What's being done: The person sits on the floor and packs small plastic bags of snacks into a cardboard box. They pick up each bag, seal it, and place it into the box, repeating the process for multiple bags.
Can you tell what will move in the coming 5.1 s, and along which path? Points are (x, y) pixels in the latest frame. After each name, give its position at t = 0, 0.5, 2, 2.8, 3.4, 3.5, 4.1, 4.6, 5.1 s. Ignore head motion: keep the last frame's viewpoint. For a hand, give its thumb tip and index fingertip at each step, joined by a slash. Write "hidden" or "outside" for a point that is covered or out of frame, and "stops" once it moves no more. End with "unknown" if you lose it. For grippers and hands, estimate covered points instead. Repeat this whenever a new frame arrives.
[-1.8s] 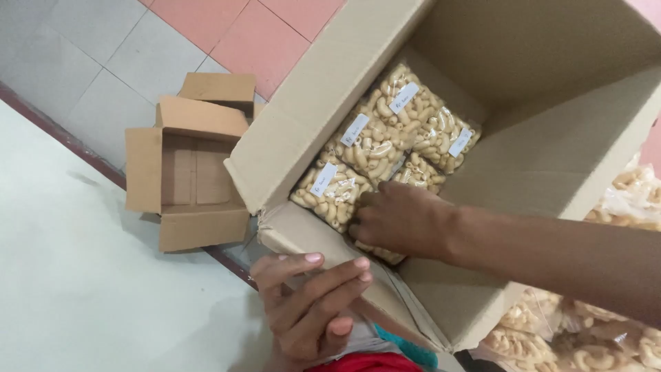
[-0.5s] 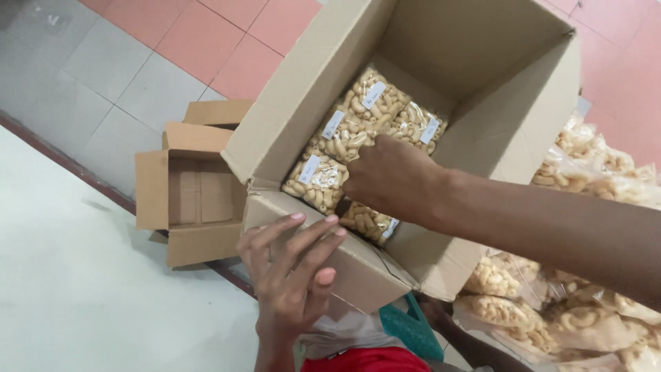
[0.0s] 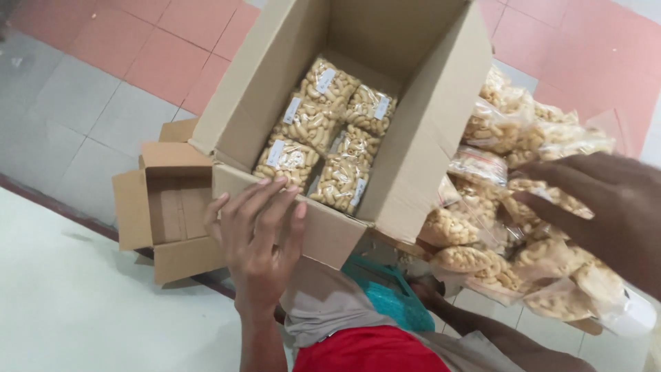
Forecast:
labeled zip bag of macaroni snacks: (444, 196) (436, 196) (538, 334) (514, 310) (526, 340) (522, 337) (522, 355) (521, 367) outside
left hand: (303, 202)/(296, 192) (397, 284)/(400, 275) (535, 316)/(529, 306) (523, 314)/(514, 269) (527, 323)/(528, 316) (531, 330)/(537, 320) (539, 351)/(546, 344) (547, 351)/(543, 343) (534, 356)/(492, 352)
right hand: (520, 204)/(513, 171) (436, 208)/(443, 195) (592, 331)/(576, 321) (500, 312)/(524, 300) (529, 351)/(577, 325) (522, 339)/(562, 321) (518, 331)/(529, 337) (528, 341)/(515, 340) (505, 357)/outside

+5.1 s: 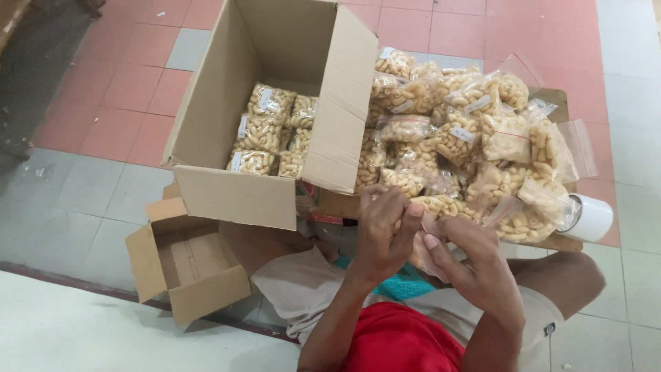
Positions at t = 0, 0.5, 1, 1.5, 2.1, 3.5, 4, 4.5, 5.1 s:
labeled zip bag of macaroni snacks: (426, 246) (417, 263) (416, 259) (417, 258) (424, 255) (421, 261) (420, 265) stops
left hand: (417, 208)/(405, 229) (430, 242)/(427, 249) (429, 230)/(415, 238) (428, 250)/(427, 242) (431, 231)/(433, 230) (448, 235)/(419, 234) (438, 241)/(426, 252) (426, 239)/(405, 237) (442, 248)/(417, 255)
right hand: (428, 238)/(444, 253) (424, 249)/(434, 263) (423, 248)/(432, 262) (437, 251)/(456, 268) (438, 242)/(452, 260) (435, 236)/(439, 257) (427, 253)/(434, 264) (427, 254)/(440, 271) (428, 254)/(442, 272)

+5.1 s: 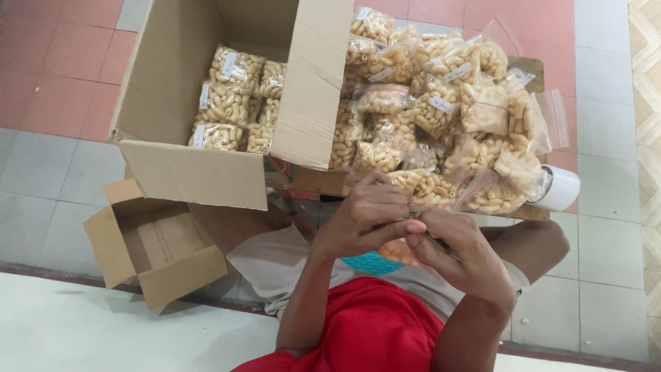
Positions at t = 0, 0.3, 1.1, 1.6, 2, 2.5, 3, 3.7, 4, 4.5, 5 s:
labeled zip bag of macaroni snacks: (399, 248) (392, 247) (380, 242) (373, 239) (367, 236) (362, 234) (362, 242) (369, 231) (398, 231) (425, 223) (460, 232)
left hand: (423, 227)/(396, 234) (414, 223)/(385, 232) (396, 216)/(368, 226) (382, 213)/(360, 226) (372, 208)/(352, 223) (360, 204)/(343, 220) (352, 217)/(331, 223) (342, 201)/(343, 226) (405, 218)/(381, 224) (434, 257)/(439, 206) (466, 283)/(409, 237)
right hand: (408, 233)/(421, 250) (401, 234)/(416, 250) (392, 237)/(401, 252) (391, 240)/(405, 255) (391, 244)/(403, 257) (396, 247)/(405, 259) (403, 262)/(417, 271) (447, 253)/(453, 271) (397, 257)/(412, 199) (437, 234)/(454, 225) (468, 197)/(504, 203)

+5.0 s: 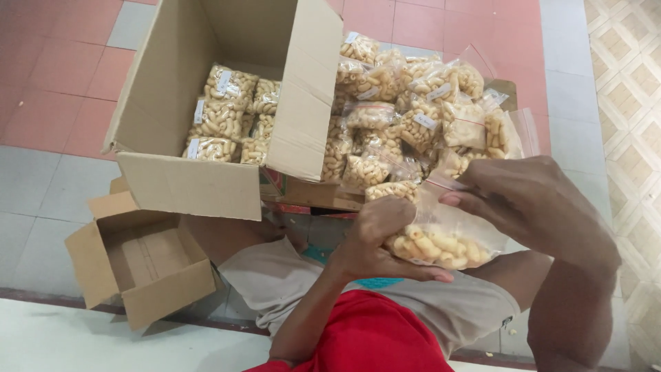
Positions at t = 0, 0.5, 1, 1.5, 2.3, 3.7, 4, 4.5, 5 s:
labeled zip bag of macaroni snacks: (442, 236) (424, 227) (409, 224) (403, 219) (385, 197) (421, 197) (408, 195) (410, 194) (404, 200)
left hand: (449, 283)/(396, 241) (441, 265)/(401, 232) (422, 248)/(384, 214) (410, 245)/(373, 210) (386, 197)/(365, 172) (398, 230)/(400, 185) (400, 213)/(387, 180) (391, 200)/(388, 187) (358, 200)/(382, 195)
right hand: (449, 203)/(481, 209) (410, 196)/(413, 202) (388, 194)/(391, 204) (378, 193)/(375, 163) (395, 137)/(361, 149) (486, 209)/(449, 155) (424, 216)/(414, 179) (440, 196)/(417, 205) (449, 195)/(446, 167)

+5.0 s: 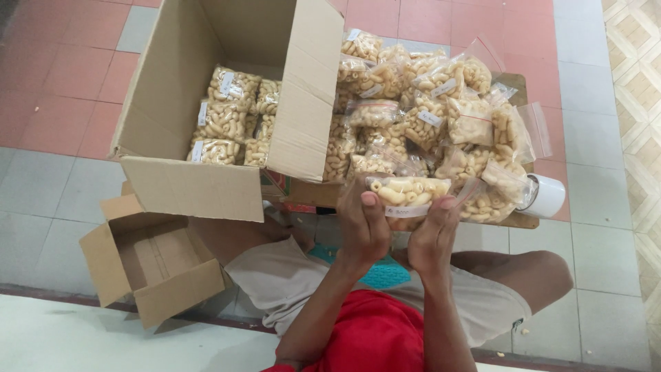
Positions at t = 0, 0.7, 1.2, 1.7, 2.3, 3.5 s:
labeled zip bag of macaroni snacks: (408, 198) (412, 200) (415, 205) (400, 202) (404, 204) (417, 184)
left hand: (360, 199)/(385, 193) (422, 201)/(391, 201) (382, 185)/(387, 207) (369, 188)/(366, 170) (353, 181)/(374, 166) (406, 199)/(387, 172)
right hand: (454, 194)/(452, 164) (441, 188)/(424, 219) (462, 190)/(430, 172) (369, 230)/(425, 180) (432, 212)/(421, 204) (456, 190)/(454, 159)

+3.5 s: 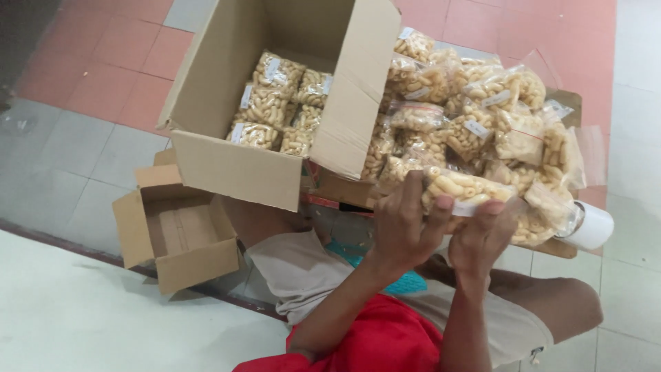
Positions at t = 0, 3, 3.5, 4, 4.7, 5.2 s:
labeled zip bag of macaroni snacks: (462, 195) (309, 117) (302, 108) (297, 105) (303, 108) (303, 108)
left hand: (452, 210)/(431, 180) (316, 122)/(320, 105) (312, 118)/(317, 100) (316, 105)/(322, 93) (307, 102)/(313, 97) (327, 51)/(324, 29)

